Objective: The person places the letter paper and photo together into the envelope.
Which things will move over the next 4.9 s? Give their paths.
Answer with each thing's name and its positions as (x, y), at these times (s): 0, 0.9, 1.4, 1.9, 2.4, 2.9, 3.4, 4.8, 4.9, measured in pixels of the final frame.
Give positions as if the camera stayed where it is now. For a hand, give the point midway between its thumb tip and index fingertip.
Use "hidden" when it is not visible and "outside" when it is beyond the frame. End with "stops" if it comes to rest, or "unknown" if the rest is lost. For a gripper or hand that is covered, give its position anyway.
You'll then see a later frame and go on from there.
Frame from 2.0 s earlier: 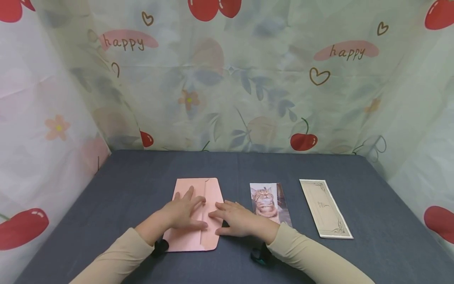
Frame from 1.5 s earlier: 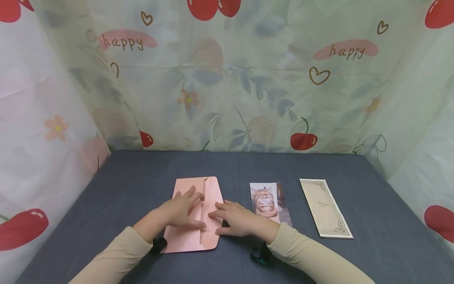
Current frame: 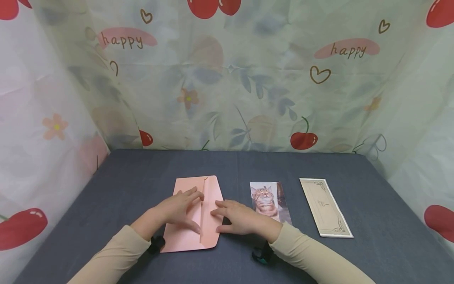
right hand: (215, 219) (228, 203) (245, 198) (265, 193) (277, 192) (281, 196) (281, 198) (282, 192) (282, 192)

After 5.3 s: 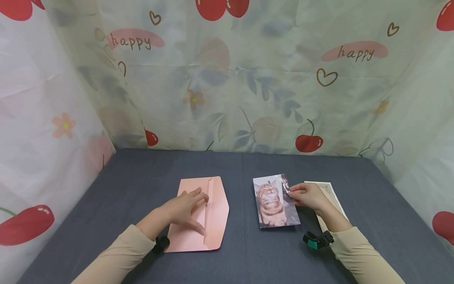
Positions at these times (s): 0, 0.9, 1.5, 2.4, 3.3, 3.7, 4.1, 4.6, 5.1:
cat photo: (275, 200) (269, 198) (263, 199) (254, 202) (246, 204) (243, 204) (240, 205) (236, 206) (233, 206)
right hand: (286, 192) (280, 188) (274, 188) (265, 190) (258, 192) (256, 193) (253, 194) (249, 194) (246, 194)

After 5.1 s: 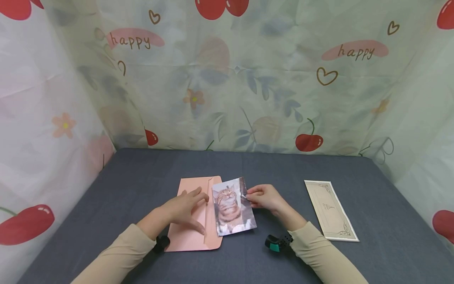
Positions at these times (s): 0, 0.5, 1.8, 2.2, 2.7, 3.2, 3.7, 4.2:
cat photo: (233, 206) (230, 207) (221, 207) (218, 208) (215, 208) (213, 208) stops
right hand: (246, 194) (243, 194) (235, 194) (232, 194) (229, 194) (225, 195) (222, 194) (221, 194)

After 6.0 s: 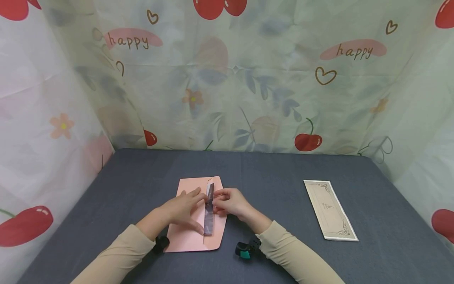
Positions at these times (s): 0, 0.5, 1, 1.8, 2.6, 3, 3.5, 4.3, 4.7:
right hand: (214, 196) (212, 196) (210, 196) (209, 197) (213, 196) (220, 195) (231, 194) (261, 185) (280, 181)

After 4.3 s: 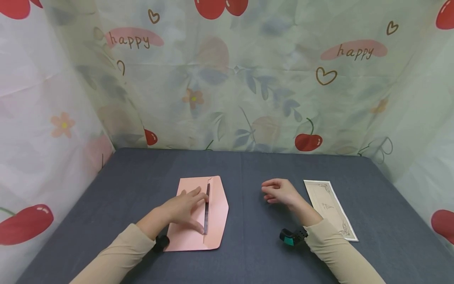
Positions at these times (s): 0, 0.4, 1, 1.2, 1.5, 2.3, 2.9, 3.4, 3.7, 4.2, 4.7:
cream letter paper with ornate border: (330, 208) (330, 208) (330, 208) (330, 208) (330, 208) (329, 208) (329, 208) (326, 206) (324, 205) (320, 201) (314, 196)
right hand: (261, 185) (280, 181) (310, 179) (319, 181) (325, 185) (329, 193) (329, 195) (328, 190) (326, 187) (324, 182) (317, 176)

